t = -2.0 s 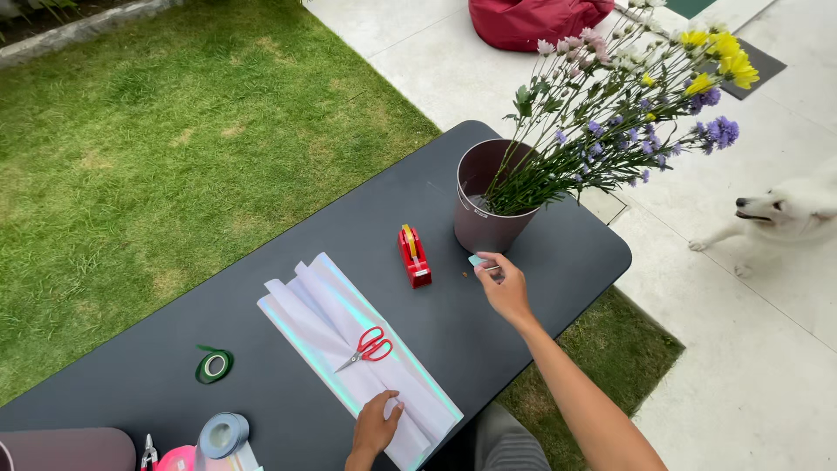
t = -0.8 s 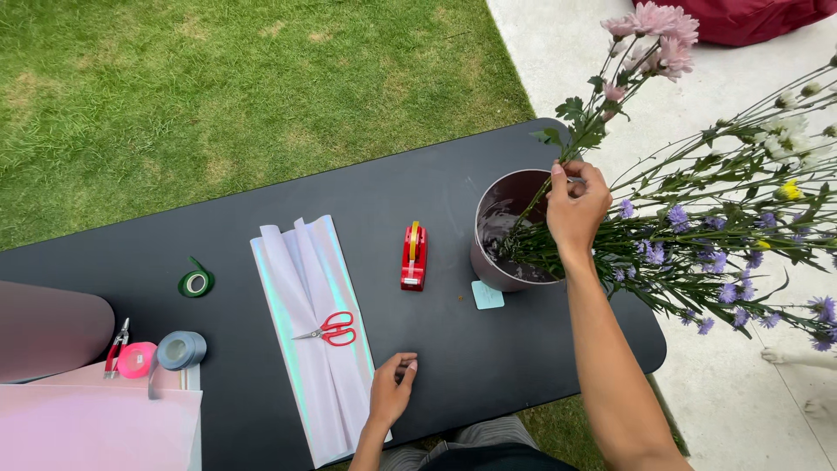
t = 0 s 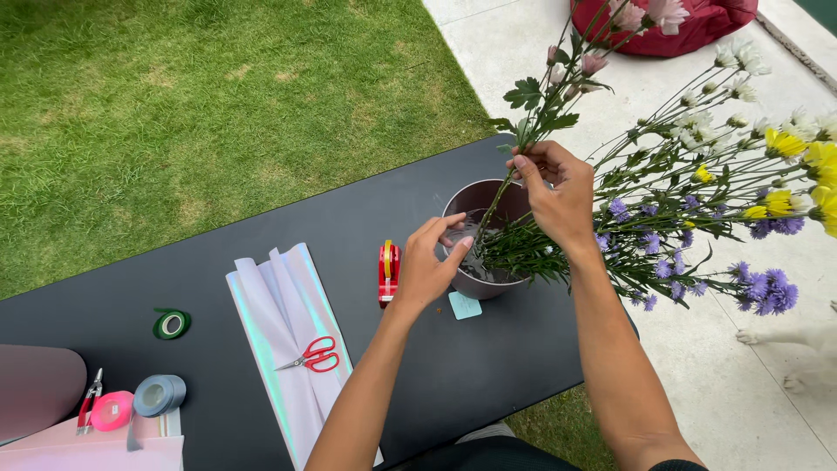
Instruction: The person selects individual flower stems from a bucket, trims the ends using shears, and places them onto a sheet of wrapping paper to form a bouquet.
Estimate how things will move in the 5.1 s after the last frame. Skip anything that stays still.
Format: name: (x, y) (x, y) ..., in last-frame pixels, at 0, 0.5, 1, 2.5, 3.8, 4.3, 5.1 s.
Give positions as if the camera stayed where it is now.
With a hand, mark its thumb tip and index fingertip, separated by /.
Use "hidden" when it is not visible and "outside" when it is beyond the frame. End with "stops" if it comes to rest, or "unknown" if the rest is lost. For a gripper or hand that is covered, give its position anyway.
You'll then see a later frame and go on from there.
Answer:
pink chrysanthemum stem with large blooms: (543, 115) (479, 128) (502, 125) (536, 95) (517, 109) (474, 66) (375, 209)
pale pink flower stem with small blooms: (526, 147) (523, 150) (523, 151) (520, 174) stops
left hand: (470, 241)/(466, 216) (484, 190)/(493, 185) (495, 191)/(497, 188) (397, 330)/(404, 324) (417, 306)/(424, 299) (396, 307)/(404, 298) (361, 356)/(366, 346)
right hand: (518, 156)/(514, 154) (504, 163)/(500, 150) (487, 166)/(482, 163) (498, 138)/(494, 140) (505, 158)/(491, 152) (475, 123)/(459, 127) (383, 233)/(372, 233)

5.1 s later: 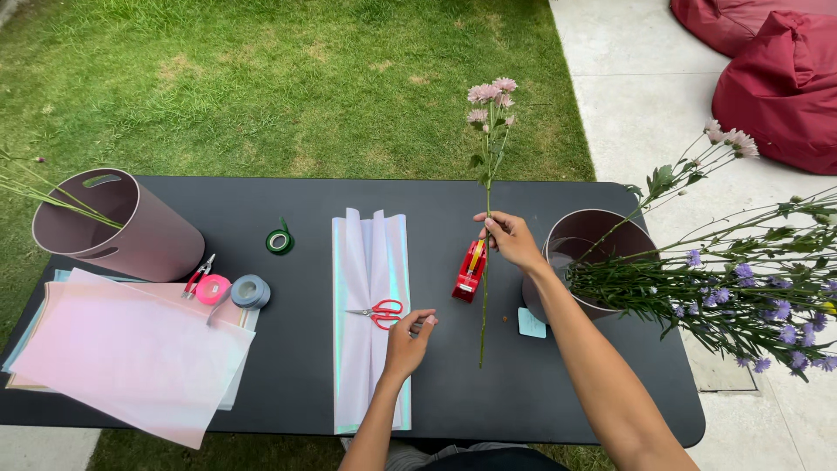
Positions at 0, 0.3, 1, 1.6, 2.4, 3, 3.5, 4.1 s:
pink chrysanthemum stem with large blooms: (489, 196) (486, 215) (299, 256) (316, 276) (323, 289) (293, 289) stops
red-handled pruning shears: (199, 275) (199, 275) (199, 275) (199, 275) (216, 251) (296, 285) (296, 291) (289, 276)
left hand: (430, 319)/(436, 313) (431, 326)/(437, 322) (313, 312)/(317, 307) (287, 334)/(287, 329) (314, 328)/(302, 332) (289, 318)/(296, 316) (289, 312)/(296, 320) (274, 299)/(282, 300)
right hand: (487, 220)/(476, 218) (483, 235)/(474, 234) (294, 285)/(285, 288) (208, 287)/(228, 279) (221, 268)/(237, 252) (306, 287)/(313, 288) (346, 262)/(307, 284) (293, 289)/(302, 279)

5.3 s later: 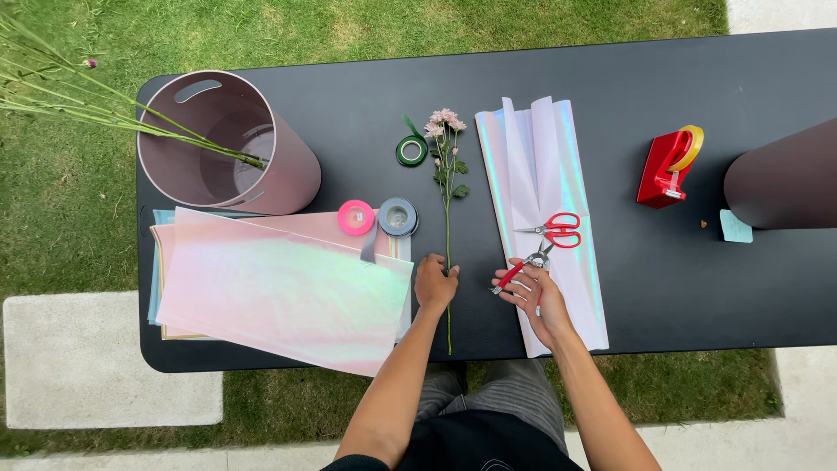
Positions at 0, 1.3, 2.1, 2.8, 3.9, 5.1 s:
pink chrysanthemum stem with large blooms: (447, 216) (448, 134) (296, 304) (286, 279) (301, 238) (313, 237)
red-handled pruning shears: (528, 264) (566, 318) (566, 375) (498, 364) (495, 350) (493, 355)
left hand: (457, 268)/(443, 263) (484, 219)/(480, 215) (395, 333)/(383, 331) (360, 311)/(349, 308) (369, 279)/(357, 274) (391, 282)/(382, 279)
right hand: (527, 268)/(509, 259) (563, 324)/(537, 312) (561, 397)/(535, 371) (490, 380)/(475, 363) (481, 357)/(480, 362) (481, 362)/(477, 365)

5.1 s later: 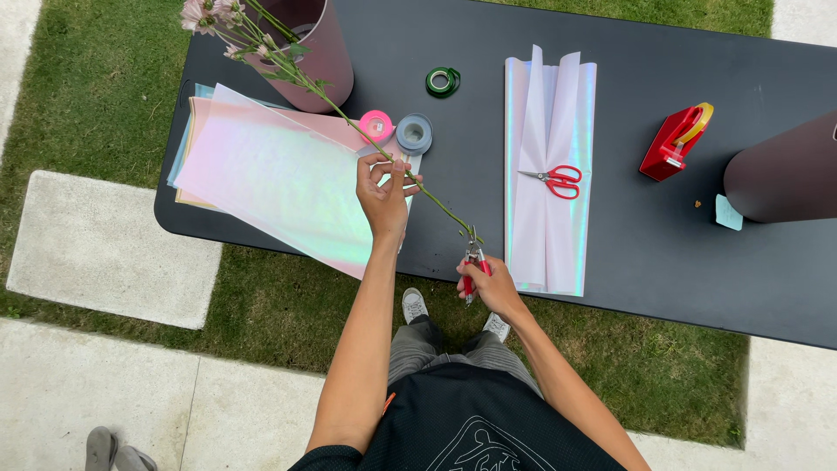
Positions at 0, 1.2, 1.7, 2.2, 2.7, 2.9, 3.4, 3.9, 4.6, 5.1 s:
pink chrysanthemum stem with large blooms: (337, 111) (460, 103) (474, 103) (479, 129) (533, 145) (537, 139) (455, 98) (411, 96) (424, 97) (430, 94)
red-handled pruning shears: (473, 263) (496, 267) (504, 266) (517, 272) (599, 258) (612, 244) (522, 259) (470, 250) (466, 261) (604, 243)
left hand: (398, 159)/(390, 157) (463, 175)/(464, 173) (471, 180)/(473, 175) (479, 194)/(479, 190) (535, 197)/(534, 193) (541, 196)/(539, 191) (480, 158)/(478, 153) (439, 150)/(437, 144) (446, 160)/(445, 155) (441, 173)/(441, 169)
right hand: (461, 269)/(457, 273) (481, 271)/(478, 272) (492, 265)/(488, 267) (507, 271)/(500, 273) (590, 261)/(573, 262) (601, 246)/(584, 250) (510, 269)/(499, 274) (460, 253)/(448, 258) (451, 262)/(451, 277) (593, 244)/(611, 254)

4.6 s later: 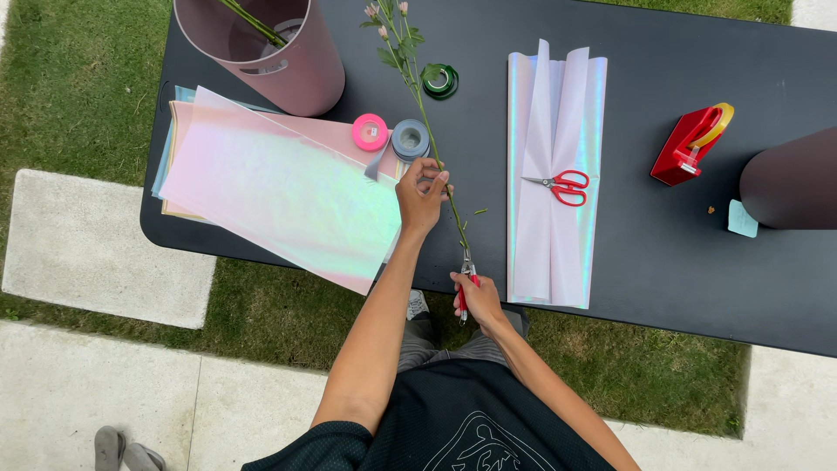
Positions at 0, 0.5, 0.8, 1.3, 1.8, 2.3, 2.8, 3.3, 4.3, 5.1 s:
pink chrysanthemum stem with large blooms: (421, 105) (427, 103) (410, 126) (395, 135) (417, 129) (420, 121) (423, 119) (422, 120) (427, 118) (611, 146)
red-handled pruning shears: (467, 277) (611, 256) (625, 241) stops
small green stem cuttings: (479, 212) (479, 212) (479, 212) (472, 219) (465, 228) (476, 183) (478, 178) (473, 184) (480, 203) (639, 291)
left hand: (445, 173)/(444, 167) (440, 187)/(440, 182) (440, 200)/(439, 196) (423, 215)/(424, 210) (427, 206)/(429, 201) (432, 199)/(434, 194) (435, 197)/(436, 193) (433, 198)/(435, 194) (436, 199)/(438, 194) (600, 251)/(600, 251)
right hand: (452, 275)/(452, 290) (600, 256)/(618, 264) (607, 247)/(646, 242) (476, 222)/(479, 219) (468, 232)/(472, 232) (480, 192)/(475, 186) (486, 186)/(483, 177) (474, 190)/(473, 184) (480, 210)/(478, 201) (646, 281)/(633, 269)

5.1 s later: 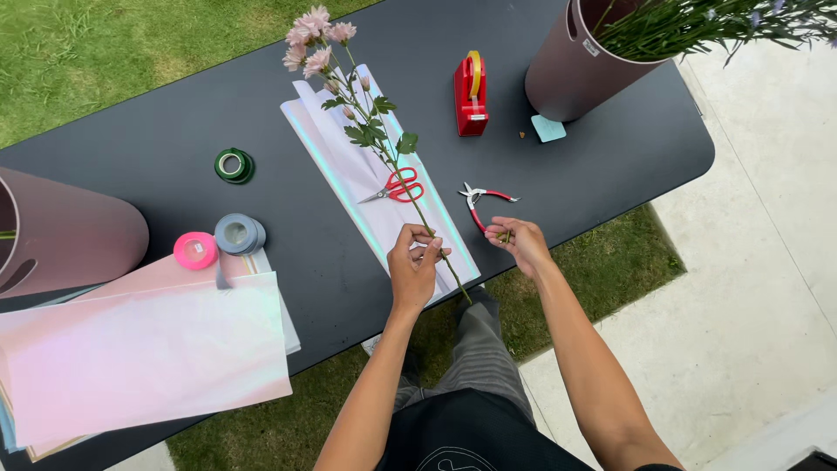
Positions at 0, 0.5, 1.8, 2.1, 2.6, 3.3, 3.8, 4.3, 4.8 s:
pink chrysanthemum stem with large blooms: (382, 150) (456, 129) (374, 153) (350, 174) (395, 152) (365, 148) (352, 127) (406, 94) (477, 86)
red-handled pruning shears: (479, 201) (479, 201) (471, 204) (515, 177) (530, 171) stops
small green stem cuttings: (505, 237) (568, 188) (579, 173) stops
left hand: (434, 239)/(434, 238) (520, 197)/(516, 198) (446, 217)/(441, 213) (434, 223)/(430, 219) (464, 211)/(459, 208) (372, 230)/(377, 227) (353, 162)/(357, 155) (418, 133)/(425, 129) (492, 120)/(491, 119)
right hand: (506, 225)/(493, 220) (583, 187)/(573, 172) (479, 230)/(482, 199) (516, 201)/(527, 165) (476, 228)/(467, 227) (408, 228)/(396, 227) (400, 233)/(390, 230) (447, 216)/(439, 210) (501, 211)/(491, 202)

